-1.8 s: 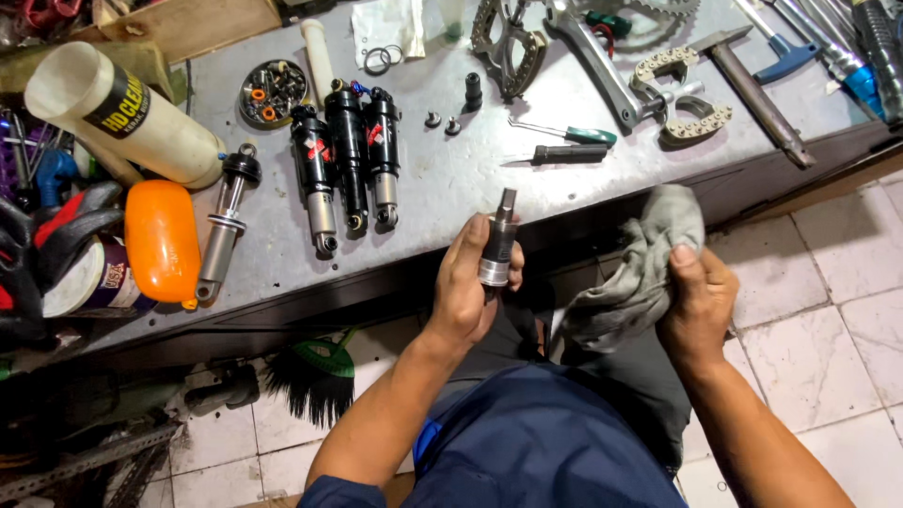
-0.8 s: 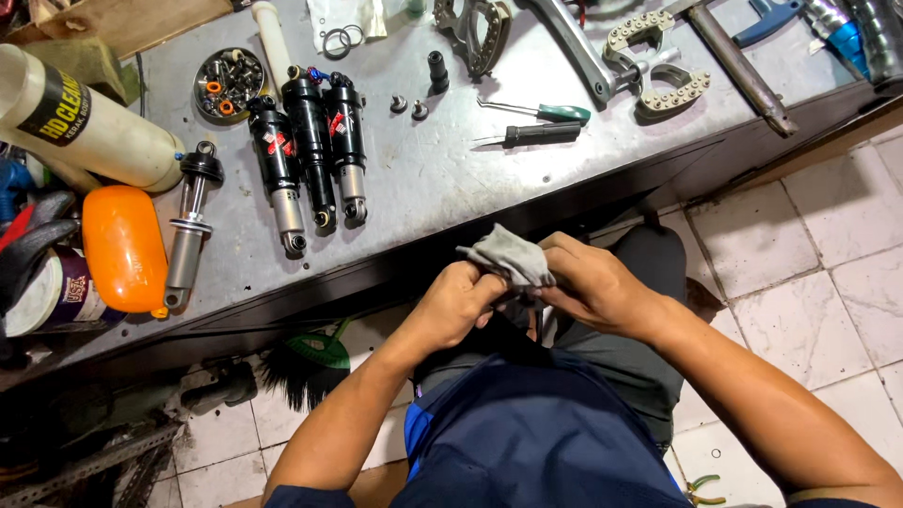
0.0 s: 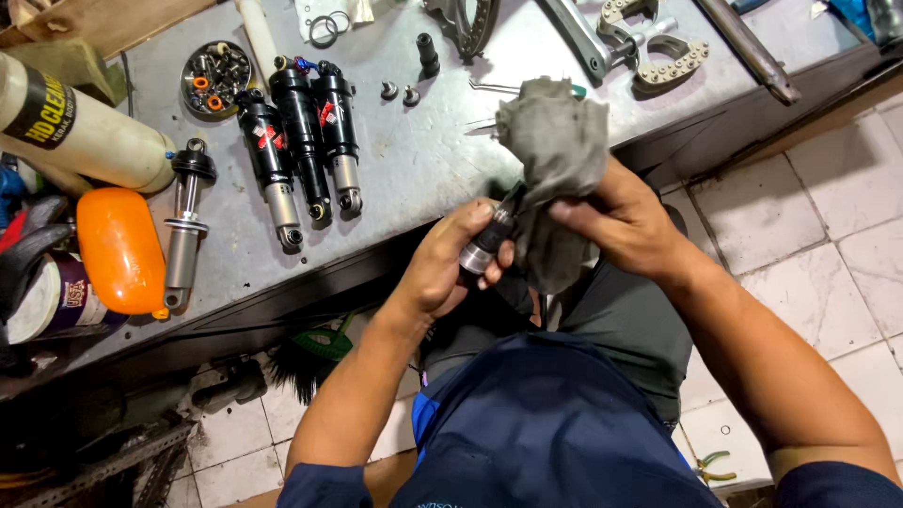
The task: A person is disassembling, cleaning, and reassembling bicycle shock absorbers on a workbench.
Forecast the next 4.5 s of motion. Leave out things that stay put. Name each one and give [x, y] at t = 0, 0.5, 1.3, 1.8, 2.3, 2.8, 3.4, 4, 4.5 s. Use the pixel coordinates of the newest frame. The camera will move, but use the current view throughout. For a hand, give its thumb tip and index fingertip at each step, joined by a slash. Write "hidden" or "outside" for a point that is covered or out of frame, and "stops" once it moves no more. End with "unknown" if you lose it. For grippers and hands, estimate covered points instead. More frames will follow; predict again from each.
black and silver bottom bracket cartridge: [491, 237] [516, 227] [495, 222] [473, 214] [452, 206] [480, 219] [471, 233] [477, 242] [477, 266]
gray cleaning rag: [555, 167] [548, 193] [549, 203] [501, 222] [539, 240] [537, 269] [529, 286] [512, 322] [514, 354]
left hand: [486, 215]/[512, 224] [529, 233]/[524, 215] [510, 235]/[495, 196] [486, 231]/[496, 220] [431, 195]/[457, 174] [462, 213]/[475, 189] [472, 235]/[470, 208] [457, 230]/[477, 205] [504, 251]/[490, 261]
right hand: [563, 207]/[552, 187] [571, 136]/[568, 137] [514, 234]/[528, 205] [524, 253]/[522, 228] [560, 208]/[565, 191] [520, 237]/[521, 216] [521, 251]/[518, 244] [523, 253]/[512, 271] [526, 279]/[516, 299]

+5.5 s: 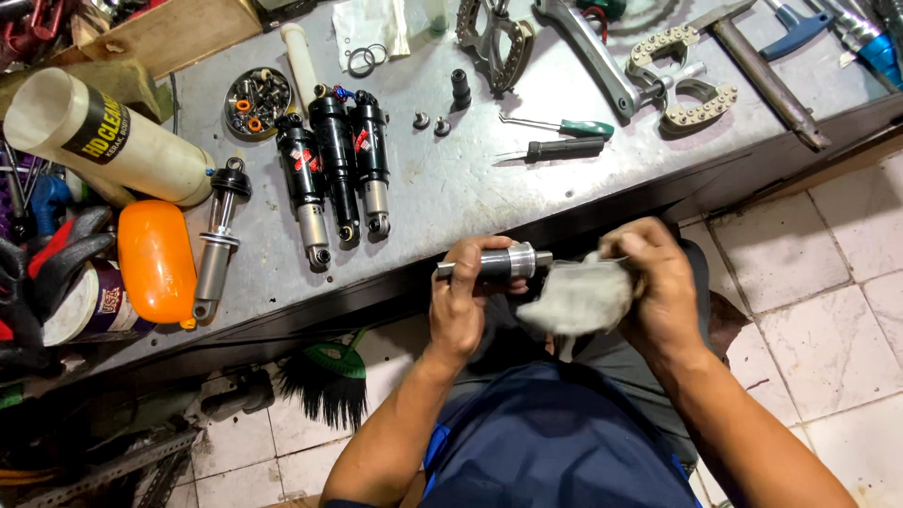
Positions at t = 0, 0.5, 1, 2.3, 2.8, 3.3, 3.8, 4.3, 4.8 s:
black and silver bottom bracket cartridge: [495, 264] [494, 279] [491, 253] [475, 247] [504, 236] [475, 155] [464, 137] [474, 141] [472, 145]
gray cleaning rag: [578, 298] [535, 293] [565, 285] [572, 298] [544, 308] [547, 248] [532, 218] stops
left hand: [471, 244]/[508, 239] [493, 263]/[509, 262] [460, 250]/[491, 234] [446, 227]/[495, 211] [478, 231]/[498, 208] [456, 149]/[472, 133] [440, 131]/[462, 117] [452, 133]/[458, 118] [453, 140]/[455, 116]
right hand: [615, 241]/[600, 244] [529, 231]/[521, 219] [561, 261]/[562, 230] [569, 260]/[574, 251] [529, 267]/[537, 245] [516, 184]/[520, 158] [511, 164]/[520, 163] [512, 163]/[515, 132] [515, 159]/[517, 148]

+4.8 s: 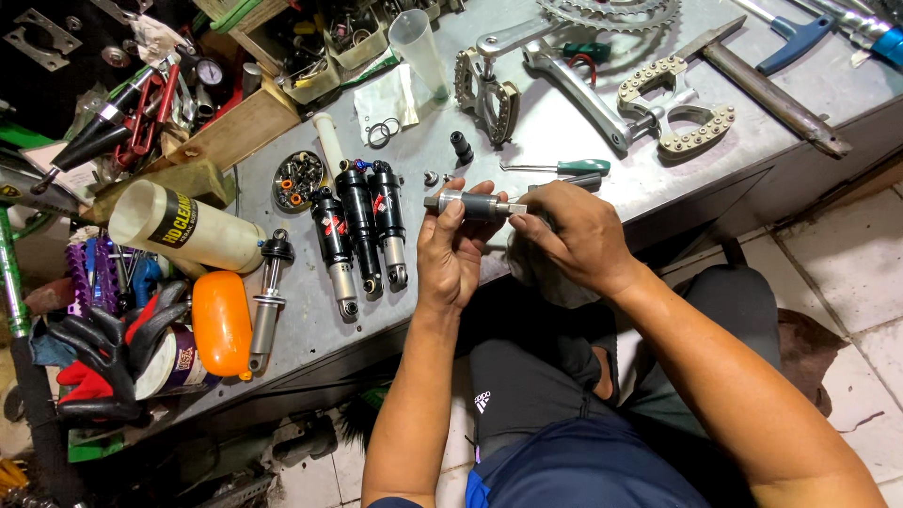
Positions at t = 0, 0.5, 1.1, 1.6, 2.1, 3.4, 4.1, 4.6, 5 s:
black and silver bottom bracket cartridge: [476, 206] [477, 204] [478, 205] [488, 205] [487, 200] [488, 210] [487, 205] [463, 204] [473, 226]
gray cleaning rag: [545, 268] [550, 269] [543, 265] [539, 268] [539, 267] [539, 265] [545, 268] [542, 265] [572, 264]
left hand: [458, 203]/[460, 181] [459, 201]/[467, 182] [468, 201]/[470, 179] [472, 201]/[471, 179] [476, 201]/[473, 177] [483, 223]/[471, 179] [479, 217]/[471, 176] [439, 201]/[449, 179] [446, 200]/[483, 187]
right hand: [515, 214]/[518, 204] [516, 212]/[514, 198] [520, 209]/[518, 202] [520, 215]/[520, 199] [522, 211]/[524, 195] [523, 211]/[518, 193] [523, 214]/[521, 202] [532, 255]/[529, 217] [564, 229]/[586, 223]

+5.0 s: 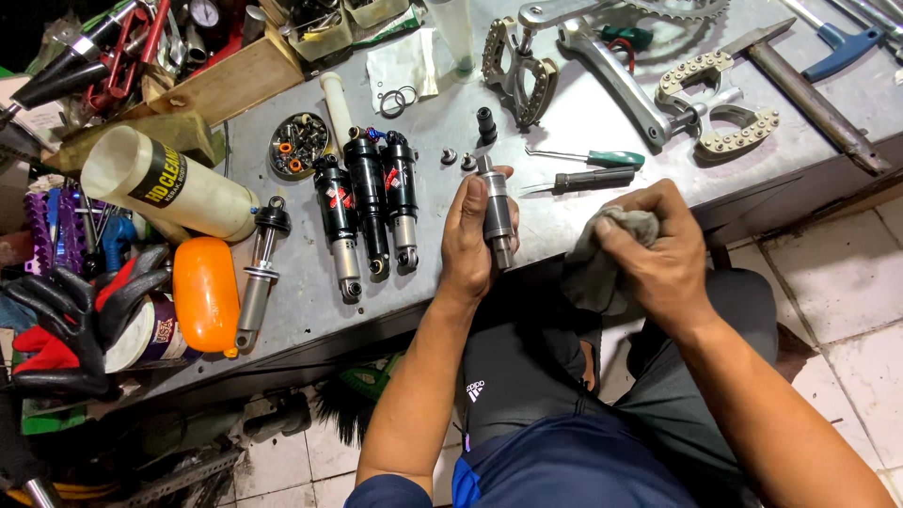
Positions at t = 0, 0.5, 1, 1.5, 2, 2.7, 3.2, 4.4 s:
black and silver bottom bracket cartridge: [495, 212] [498, 195] [493, 207] [507, 200] [524, 203] [538, 205] [548, 222] [508, 200]
gray cleaning rag: [607, 261] [530, 272] [525, 291] [712, 407] [800, 431] [800, 431] [800, 431] hidden
left hand: [471, 181]/[508, 170] [471, 179]/[503, 173] [459, 182]/[495, 179] [500, 191]/[500, 158] [546, 214]/[530, 181] [542, 210]/[526, 182] [542, 220]/[535, 197] [528, 207]/[518, 175]
right hand: [594, 223]/[618, 218] [511, 244]/[514, 224] [513, 246]/[517, 235] [666, 350]/[696, 376] [689, 353]/[699, 345] [623, 425]/[648, 421] [603, 268]/[613, 224] [565, 180]/[556, 174]

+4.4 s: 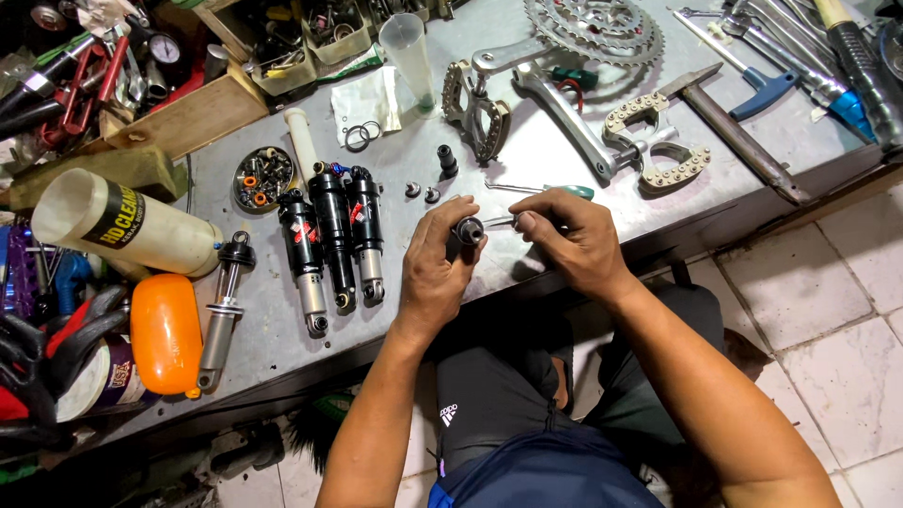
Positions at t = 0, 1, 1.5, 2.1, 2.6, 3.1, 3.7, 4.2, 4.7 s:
black and silver bottom bracket cartridge: [468, 233] [471, 238] [474, 238] [475, 238] [477, 239] [476, 238] [475, 239] [488, 231] [484, 237]
right hand: [521, 214]/[513, 208] [516, 218]/[509, 214] [508, 219]/[503, 215] [505, 218]/[502, 213] [506, 219]/[503, 213] [507, 221]/[504, 214] [504, 223]/[501, 214] [514, 224]/[522, 240] [503, 227]/[517, 235]

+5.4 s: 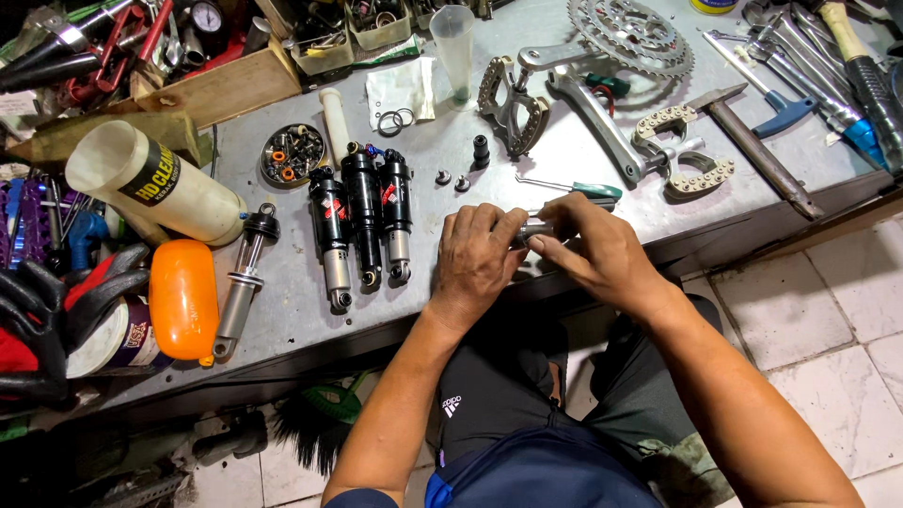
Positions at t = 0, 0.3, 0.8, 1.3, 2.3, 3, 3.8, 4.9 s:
black and silver bottom bracket cartridge: [514, 234] [516, 236] [515, 239] [510, 251] [513, 250] [513, 252] [500, 265] [593, 331]
gray cleaning rag: [687, 470] [687, 470] [687, 470] [687, 470] [687, 470] [687, 470] [671, 442] [634, 373]
left hand: [531, 238]/[523, 218] [531, 242]/[524, 220] [533, 244]/[520, 227] [531, 245]/[503, 248] [521, 240]/[503, 247] [532, 241]/[507, 247] [496, 250]/[518, 243] [621, 336]/[620, 333]
right hand: [538, 231]/[542, 221] [545, 216]/[557, 239] [540, 218]/[557, 250] [527, 233]/[543, 251] [531, 240]/[534, 241] [531, 249]/[534, 242] [661, 401]/[673, 405] [621, 347]/[593, 337]

